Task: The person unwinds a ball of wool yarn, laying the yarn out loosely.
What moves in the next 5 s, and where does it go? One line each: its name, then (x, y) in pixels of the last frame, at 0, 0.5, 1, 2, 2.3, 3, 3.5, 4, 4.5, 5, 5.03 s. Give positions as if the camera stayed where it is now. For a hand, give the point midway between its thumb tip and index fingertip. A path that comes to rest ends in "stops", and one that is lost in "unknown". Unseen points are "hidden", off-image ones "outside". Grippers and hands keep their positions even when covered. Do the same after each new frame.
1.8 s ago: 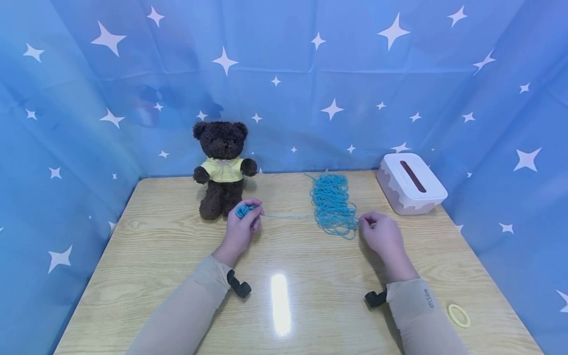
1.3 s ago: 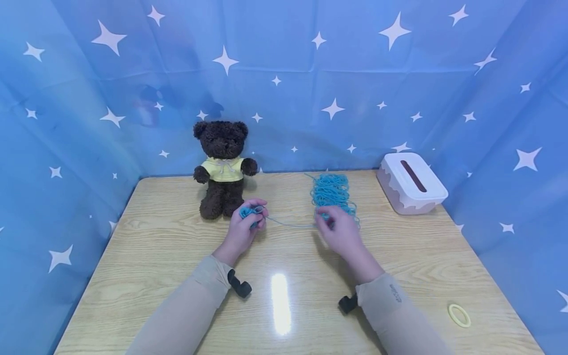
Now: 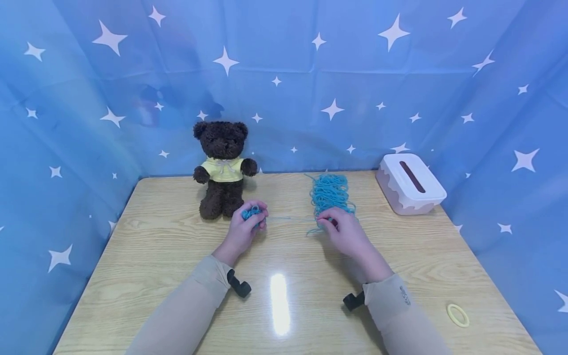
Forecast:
right hand: (326, 221) (363, 218) (349, 218) (291, 226) (316, 221) (365, 223) (316, 220) (278, 220) (312, 212) (351, 214) (353, 215)

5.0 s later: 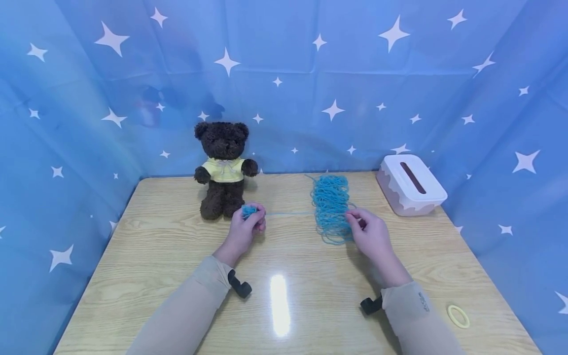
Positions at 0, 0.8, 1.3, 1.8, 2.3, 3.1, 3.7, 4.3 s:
turquoise wool yarn ball: (249, 211) (246, 215) (252, 216) (254, 216) (251, 219) (249, 215) (256, 219) (263, 222)
left hand: (270, 212) (270, 214) (275, 218) (276, 218) (271, 221) (271, 215) (280, 213) (285, 219)
right hand: (353, 215) (340, 223) (282, 220) (303, 216) (338, 211) (358, 221) (348, 226) (287, 217)

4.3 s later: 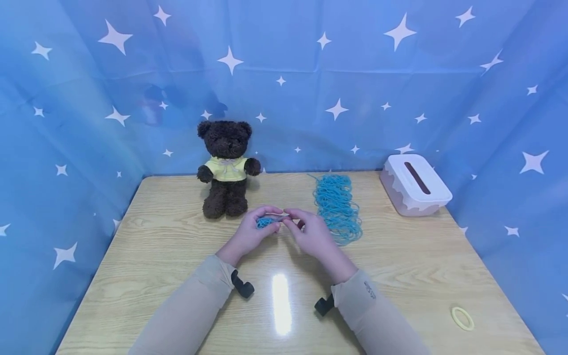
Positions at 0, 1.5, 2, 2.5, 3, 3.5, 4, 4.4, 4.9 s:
turquoise wool yarn ball: (265, 222) (279, 221) (280, 221) (278, 221) (278, 220) (280, 224) (267, 222) (268, 221) (263, 219)
right hand: (290, 216) (292, 219) (296, 221) (294, 222) (294, 222) (296, 220) (295, 217) (298, 217) (311, 214)

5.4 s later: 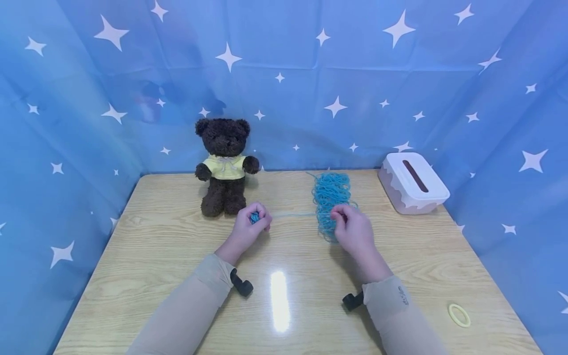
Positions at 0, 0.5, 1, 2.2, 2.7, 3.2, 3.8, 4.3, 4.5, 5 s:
turquoise wool yarn ball: (255, 217) (244, 213) (251, 212) (276, 218) (280, 222) (282, 219) (282, 216) (281, 218) (281, 218) (276, 220)
left hand: (273, 219) (261, 212) (271, 211) (287, 219) (287, 221) (284, 218) (285, 220) (289, 223) stops
right hand: (340, 214) (370, 219) (360, 229) (298, 217) (296, 220) (296, 220) (294, 222) (292, 223) (297, 221) (297, 220)

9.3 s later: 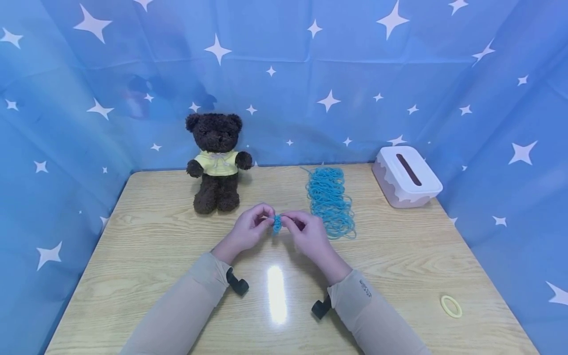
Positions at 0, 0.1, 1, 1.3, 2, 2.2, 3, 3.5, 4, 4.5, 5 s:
turquoise wool yarn ball: (277, 223) (278, 223) (280, 226) (272, 223) (273, 220) (277, 212) (281, 215) (282, 212) stops
right hand: (288, 217) (290, 217) (290, 219) (291, 219) (308, 211) (302, 205) (293, 210) (294, 213) (294, 214) (294, 216) (297, 218)

